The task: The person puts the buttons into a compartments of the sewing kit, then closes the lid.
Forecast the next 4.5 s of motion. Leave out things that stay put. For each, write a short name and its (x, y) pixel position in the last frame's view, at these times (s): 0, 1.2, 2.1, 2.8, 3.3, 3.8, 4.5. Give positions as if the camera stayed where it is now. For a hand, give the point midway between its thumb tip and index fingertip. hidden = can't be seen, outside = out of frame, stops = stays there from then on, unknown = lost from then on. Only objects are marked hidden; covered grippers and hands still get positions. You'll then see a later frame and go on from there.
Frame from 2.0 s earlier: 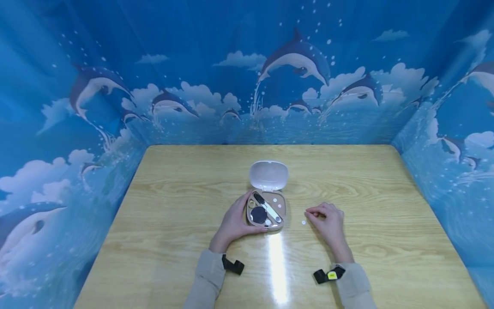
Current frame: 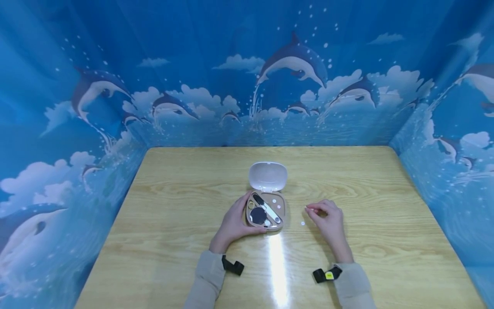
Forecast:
small white button: (305, 209) (300, 205) (295, 204) (290, 202) (285, 201) (280, 198) (278, 200)
right hand: (307, 209) (302, 206) (296, 205) (291, 203) (287, 202) (282, 199) (278, 201)

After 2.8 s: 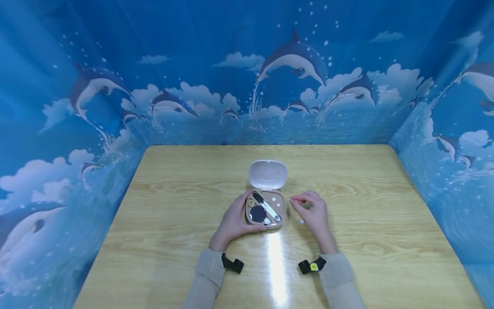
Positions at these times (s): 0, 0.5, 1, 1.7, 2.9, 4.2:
small white button: (289, 200) (285, 199) (280, 197) stops
right hand: (291, 201) (286, 201) (282, 198) (277, 200) (287, 195) (314, 205)

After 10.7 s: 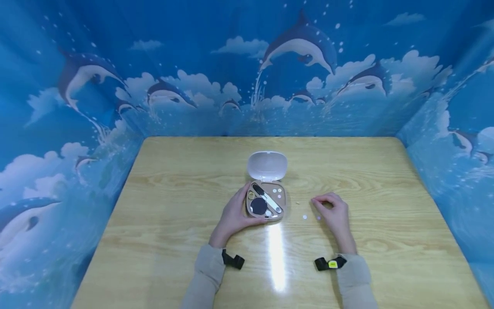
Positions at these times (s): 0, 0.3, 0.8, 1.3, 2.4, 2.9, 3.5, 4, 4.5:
small yellow button: (298, 203) (298, 203) (298, 203) (292, 203) (291, 203) (290, 203) (292, 199) (291, 191) (280, 187)
right hand: (313, 201) (313, 200) (302, 201) (291, 203) (291, 202) (291, 203) (292, 198) (292, 192) (279, 189)

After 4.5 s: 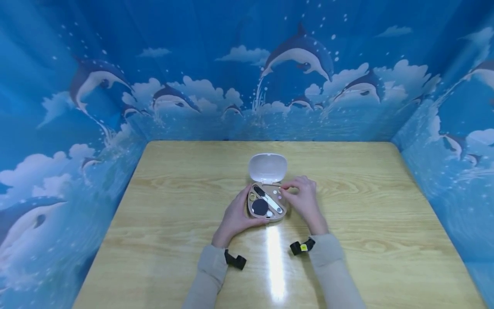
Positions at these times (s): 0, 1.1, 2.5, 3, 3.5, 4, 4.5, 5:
small yellow button: (281, 188) (271, 189) stops
right hand: (279, 190) (269, 189) (308, 200) (308, 215) (304, 220) stops

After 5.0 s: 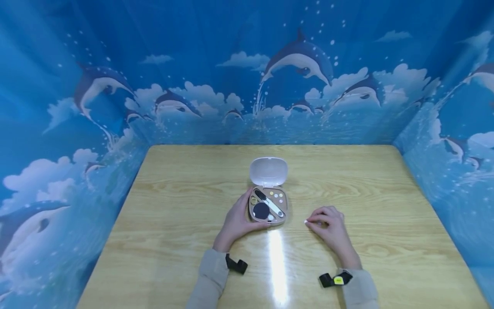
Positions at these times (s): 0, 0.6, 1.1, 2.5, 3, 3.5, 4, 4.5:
small white button: (306, 221) (305, 221) (306, 221) (299, 204) (289, 201) (283, 201) stops
right hand: (307, 224) (306, 223) (306, 224) (300, 205) (289, 202) (283, 202) stops

